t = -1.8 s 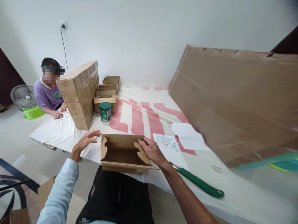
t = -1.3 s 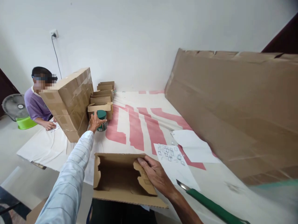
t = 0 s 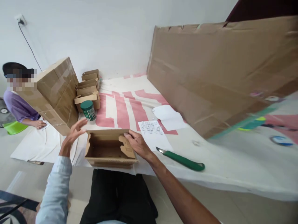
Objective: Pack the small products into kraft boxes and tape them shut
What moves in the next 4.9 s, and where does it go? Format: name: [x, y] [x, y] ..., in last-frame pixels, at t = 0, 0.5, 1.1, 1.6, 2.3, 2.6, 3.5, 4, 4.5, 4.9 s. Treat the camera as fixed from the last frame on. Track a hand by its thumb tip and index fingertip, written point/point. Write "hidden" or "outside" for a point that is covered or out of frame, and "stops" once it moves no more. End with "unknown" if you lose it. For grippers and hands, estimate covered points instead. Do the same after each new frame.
open kraft box: [110, 148] [112, 152] [128, 154] [132, 153] [131, 177] [118, 161] [92, 140] [96, 141] stops
green utility knife: [182, 160] [182, 160] [182, 160] [182, 160] [182, 160] [182, 160] [182, 160] [177, 152] [201, 149] [210, 158]
left hand: [85, 130]/[86, 118] [96, 174]/[86, 137] [102, 178]/[90, 144] [109, 178]/[99, 143] [99, 184]/[87, 159] [95, 168]/[86, 149] [85, 155]/[72, 141] [90, 153]/[83, 141] [161, 161]/[159, 146] [153, 168]/[155, 156]
right hand: [122, 132]/[127, 139] [122, 148]/[125, 135] [146, 145]/[144, 140] unknown

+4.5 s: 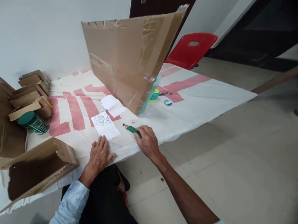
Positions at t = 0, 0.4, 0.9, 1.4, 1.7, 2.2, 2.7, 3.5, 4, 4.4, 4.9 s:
green utility knife: [134, 131] [139, 135] stops
small pale blue sticker piece: hidden hidden [109, 126] [110, 127] [109, 127] [109, 126] [110, 123] [99, 146] [101, 148] [100, 150] [100, 152]
left hand: [114, 154]/[109, 141] [110, 164]/[109, 152] [110, 164]/[109, 152] [110, 164]/[109, 153] [110, 165]/[109, 153] [111, 164]/[110, 154] [110, 162]/[109, 155] [100, 145]/[103, 150] [101, 151]/[106, 153] [100, 151]/[104, 154] [100, 154]/[103, 157]
right hand: [134, 133]/[132, 130] [116, 133]/[113, 133] [112, 130]/[110, 129] [111, 128]/[111, 131] [111, 127]/[111, 130] [110, 127]/[111, 130] [110, 122]/[113, 125] [104, 147]/[101, 150] [101, 144]/[105, 151] [101, 145]/[104, 153] [102, 148]/[101, 150]

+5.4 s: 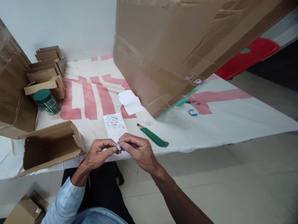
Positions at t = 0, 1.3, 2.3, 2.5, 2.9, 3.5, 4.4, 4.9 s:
left hand: [119, 148]/[120, 153] [116, 148]/[118, 152] [115, 148]/[116, 151] [115, 147]/[116, 151] [115, 146]/[116, 151] [115, 145]/[115, 150] [114, 150]/[115, 154] [114, 151]/[116, 154]
right hand: [119, 142]/[119, 149] [124, 118]/[122, 121] [123, 120]/[122, 120] [124, 120]/[123, 121] [124, 118]/[123, 121] [153, 116]/[152, 118] [152, 120]/[151, 123] [153, 123]/[153, 127]

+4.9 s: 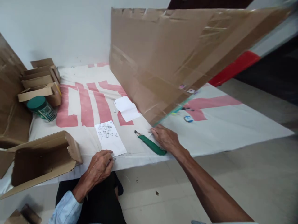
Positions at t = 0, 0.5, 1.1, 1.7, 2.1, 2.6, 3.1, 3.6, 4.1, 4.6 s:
small pale blue sticker piece: [113, 158] [108, 156] [112, 156] [116, 157] [113, 157] [116, 157] [121, 159] [121, 160] [118, 161] [118, 161]
small clear pinkish piece: [150, 131] [148, 131] hidden hidden hidden [157, 134] stops
left hand: [111, 162]/[113, 165] [109, 158]/[109, 160] [114, 157]/[113, 161] [116, 159]/[115, 162] [115, 159]/[113, 162] [118, 160]/[119, 162] [125, 166]/[123, 164] [120, 165]/[121, 163] [117, 158]/[117, 164] [117, 157]/[114, 157]
right hand: [150, 131]/[150, 134] [150, 126]/[148, 129] [148, 126]/[147, 130] [147, 129]/[149, 134] [152, 126]/[150, 127] [157, 125]/[153, 124] [121, 156]/[123, 161] [119, 155]/[124, 163] [118, 163]/[121, 165] [117, 163]/[121, 168]

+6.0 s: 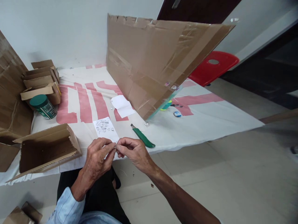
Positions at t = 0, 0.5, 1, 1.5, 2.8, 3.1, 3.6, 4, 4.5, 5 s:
small pale blue sticker piece: [116, 146] [116, 145] [117, 145] [116, 145] [115, 137] [112, 122] [110, 123] [109, 123] [110, 123] hidden
left hand: [113, 147]/[119, 147] [113, 147]/[118, 148] [114, 148]/[118, 149] [112, 148]/[117, 153] [109, 145]/[112, 147] [107, 152]/[110, 151] [107, 151]/[110, 150] [107, 150]/[110, 149] [108, 154]/[110, 149] [108, 150]/[108, 143]
right hand: [115, 147]/[118, 151] [115, 146]/[118, 151] [116, 147]/[118, 151] [117, 149]/[118, 151] [115, 134]/[118, 139] [113, 122]/[114, 124] [111, 122]/[114, 124] [112, 123]/[114, 123] [113, 122]/[111, 124] [124, 125]/[121, 120]

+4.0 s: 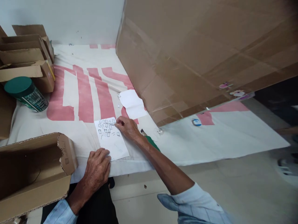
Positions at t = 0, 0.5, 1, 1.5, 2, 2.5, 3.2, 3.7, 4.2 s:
small white sticker piece: [119, 105] [119, 105] [119, 105] [120, 110] [122, 115] [125, 122] [122, 159] [118, 119] [114, 119]
left hand: [109, 162]/[112, 161] [108, 166]/[112, 159] [108, 159]/[109, 151] [109, 149]/[112, 142] [110, 150]/[113, 143] [109, 150]/[113, 144] [124, 162]/[120, 161] [110, 150]/[113, 143] [110, 150]/[112, 143]
right hand: [116, 124]/[118, 125] [118, 123]/[114, 124] [131, 129]/[127, 121] [118, 107]/[116, 107] [120, 102]/[117, 105] [129, 121]/[126, 126] [126, 159]/[125, 162] [121, 119]/[117, 121] [117, 119]/[115, 122]

